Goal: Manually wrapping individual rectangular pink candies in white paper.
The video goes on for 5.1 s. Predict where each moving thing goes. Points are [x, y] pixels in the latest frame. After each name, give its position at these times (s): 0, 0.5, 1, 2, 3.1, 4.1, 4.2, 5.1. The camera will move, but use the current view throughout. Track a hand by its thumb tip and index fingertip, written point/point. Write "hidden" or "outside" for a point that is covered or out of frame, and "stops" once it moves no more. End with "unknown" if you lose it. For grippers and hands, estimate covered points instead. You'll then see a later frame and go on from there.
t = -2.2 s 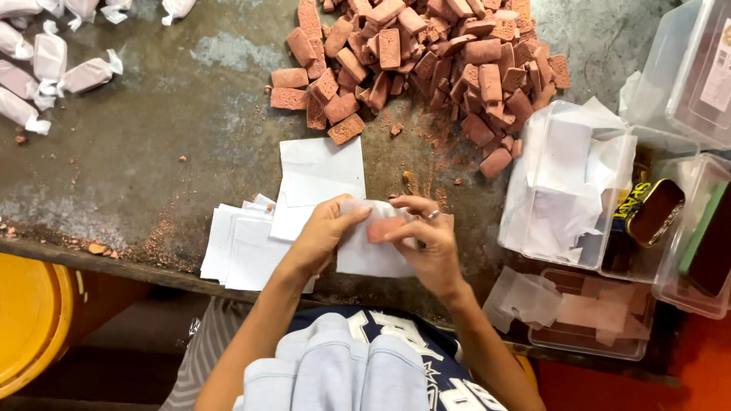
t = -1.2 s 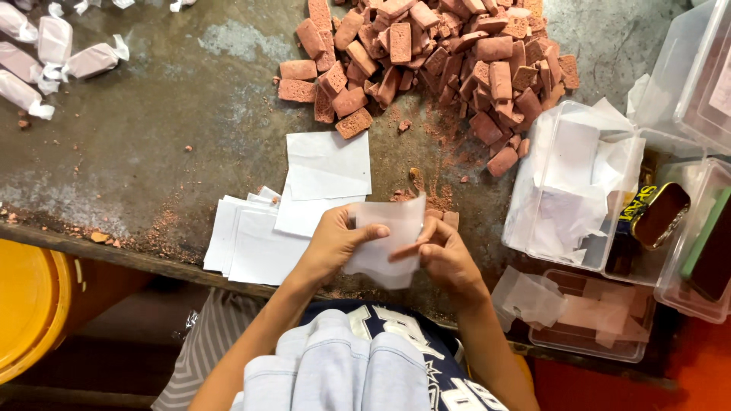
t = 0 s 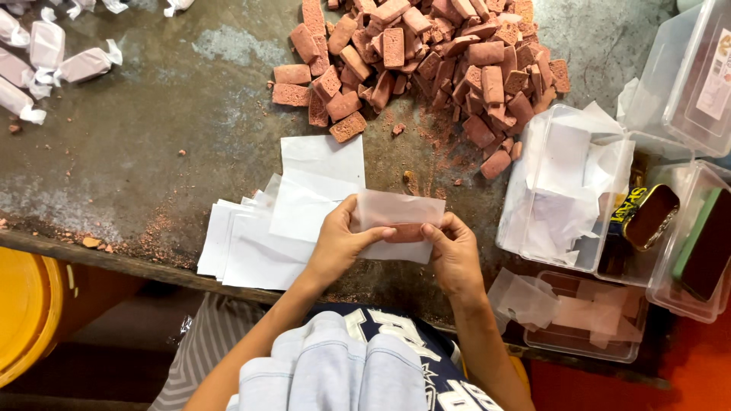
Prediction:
pink rectangular candy: [403, 233] [400, 232] [402, 236] [415, 234] [419, 246] [419, 262] [412, 253] hidden
white wrapping paper: [400, 223] [398, 223] [402, 228] [414, 227] [422, 246] [419, 262] [412, 253] hidden
white wrapping paper: hidden hidden hidden hidden [314, 211] [314, 211] [314, 211] [336, 207]
left hand: [396, 232]/[382, 197] [392, 227]/[383, 201] [401, 237]/[390, 216] [367, 231]/[365, 182] [414, 267]/[421, 244] [407, 280]/[391, 280] [400, 261]/[385, 269] [313, 198]/[317, 172]
right hand: [424, 225]/[431, 228] [417, 227]/[418, 227] [417, 231]/[416, 232] [429, 232]/[428, 225] [437, 247]/[436, 237] [428, 239]/[447, 240] [426, 239]/[444, 241] [482, 171]/[507, 139]

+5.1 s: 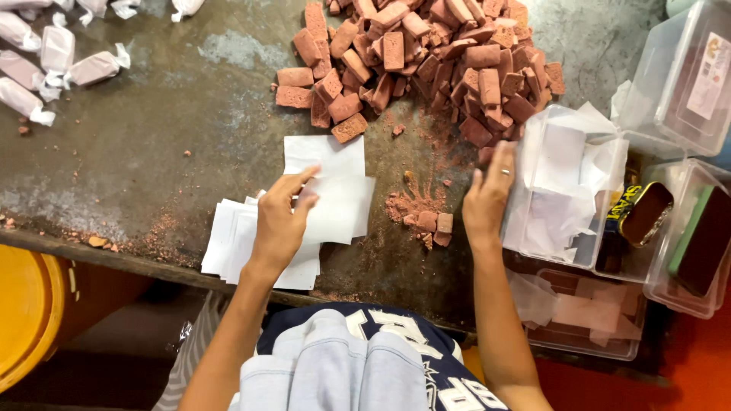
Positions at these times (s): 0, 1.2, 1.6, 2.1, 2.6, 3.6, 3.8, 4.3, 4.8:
pink rectangular candy: [488, 156] [394, 232] [391, 223] [402, 230] [419, 224] [414, 238] [414, 235] [411, 224] [417, 222]
white wrapping paper: [337, 207] [398, 226] [394, 225] [406, 229] [417, 221] [417, 241] [414, 235] [413, 221] [418, 220]
left hand: [315, 198]/[319, 172] [391, 241]/[385, 195] [383, 232]/[379, 190] [383, 230]/[382, 190] [355, 203]/[352, 166] [413, 247]/[409, 246] [408, 235]/[401, 230] [402, 242]/[390, 219] [398, 234]/[394, 222]
right hand: [480, 172]/[504, 140] [416, 235]/[418, 234] [414, 228]/[412, 230] [409, 230]/[406, 218] [430, 228]/[423, 217] [423, 243]/[414, 230] [440, 248]/[442, 201] [422, 232]/[446, 197] [426, 234]/[445, 198]

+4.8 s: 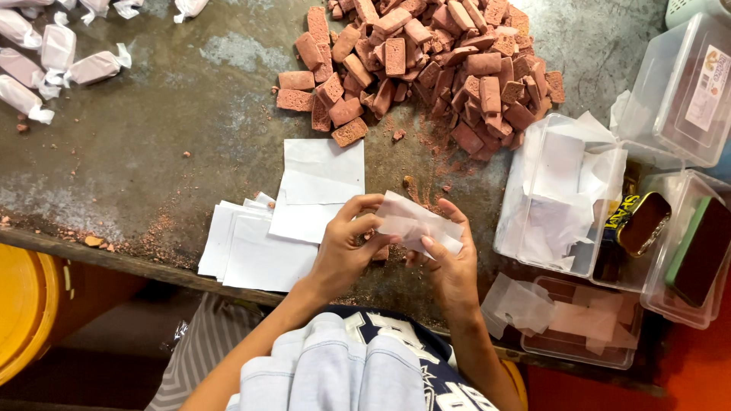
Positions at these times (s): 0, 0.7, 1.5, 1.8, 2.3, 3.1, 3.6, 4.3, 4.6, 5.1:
pink rectangular candy: [417, 227] [409, 234] [402, 248] [399, 251] [406, 237] [398, 252] hidden hidden hidden hidden
white wrapping paper: [418, 225] [409, 234] [402, 250] [399, 254] [406, 237] [398, 252] hidden hidden hidden hidden
pink rectangular candy: [349, 132] [349, 132] [349, 132] [349, 132] [349, 132] [349, 132] [352, 134] [416, 186] [388, 191] [356, 204]
white wrapping paper: [323, 171] [323, 171] [323, 171] [323, 171] [323, 171] [323, 171] [323, 171] [334, 165] [334, 164] [355, 199]
left hand: [398, 239]/[394, 227] [406, 236]/[399, 225] [406, 251]/[404, 242] [400, 253]/[404, 249] [392, 248]/[402, 235] [384, 246]/[362, 257] [269, 139]/[270, 118] [289, 168]/[283, 136] [296, 169]/[290, 171] [345, 199]/[336, 168]
right hand: [426, 239]/[445, 204] [423, 248]/[448, 207] [405, 251]/[411, 232] [411, 254]/[412, 250] [421, 230]/[418, 228] [417, 243]/[433, 253] [341, 138]/[343, 135] [410, 192]/[424, 182] [388, 197]/[397, 185] [370, 213]/[382, 183]

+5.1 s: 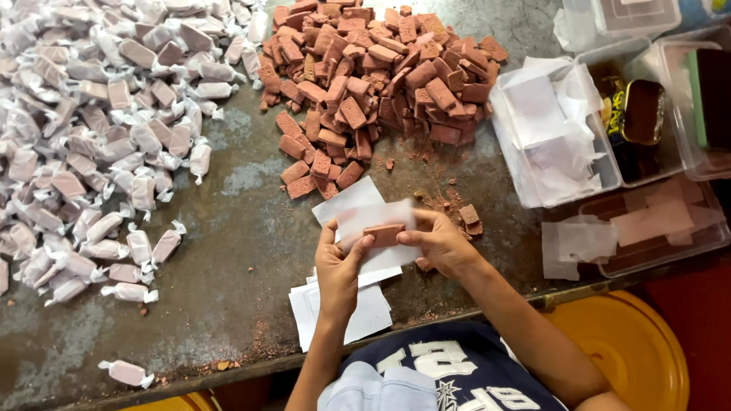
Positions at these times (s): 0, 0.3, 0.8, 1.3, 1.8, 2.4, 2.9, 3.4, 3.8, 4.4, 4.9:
pink rectangular candy: [384, 235] [393, 231] [397, 242] [397, 242] [411, 239] [418, 263] hidden hidden hidden hidden hidden
white wrapping paper: [378, 234] [395, 230] [399, 229] [398, 240] [414, 236] [418, 259] hidden hidden hidden hidden hidden
pink rectangular candy: [349, 175] [349, 175] [349, 175] [349, 175] [349, 175] [349, 175] [350, 177] [395, 197] [406, 202] [391, 193] [380, 202]
white wrapping paper: [347, 202] [347, 202] [347, 202] [347, 202] [347, 202] [347, 202] [347, 202] [357, 215] [364, 196] [350, 196] [301, 222]
translucent white paper sheet: hidden hidden hidden hidden hidden hidden hidden hidden hidden [366, 198] [341, 201]
left hand: [370, 238]/[351, 219] [379, 238]/[360, 218] [399, 257]/[390, 243] [397, 241]/[368, 215] [397, 246]/[399, 228] [410, 277]/[400, 279] [337, 226]/[318, 226] [325, 225]/[305, 199] [337, 220]/[335, 222] [320, 227]/[321, 214] [300, 230]/[300, 234]
right hand: [395, 238]/[393, 209] [404, 234]/[409, 224] [409, 239]/[407, 227] [411, 242]/[407, 229] [427, 237]/[430, 232] [415, 234]/[435, 230] [362, 176]/[350, 168] [401, 205]/[403, 192] [418, 196]/[418, 195] [404, 188]/[403, 187] [391, 201]/[388, 204]

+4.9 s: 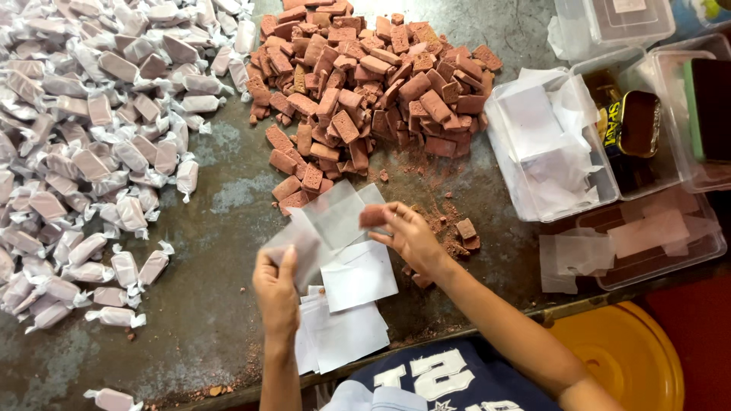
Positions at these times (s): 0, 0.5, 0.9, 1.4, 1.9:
pink rectangular candy: [373, 216] [381, 254] [393, 261] [397, 265] [403, 260]
white wrapping paper: [291, 248] [372, 247] [390, 253] [397, 264] [403, 260]
left hand: [292, 249]/[292, 253] [376, 255]/[357, 233] [384, 266]/[364, 234] [396, 274]/[373, 233] [406, 278]/[400, 275]
right hand: [385, 216]/[382, 219] [416, 229]/[414, 200] [418, 258]/[401, 229] [412, 259]/[405, 257] [415, 261]/[413, 259]

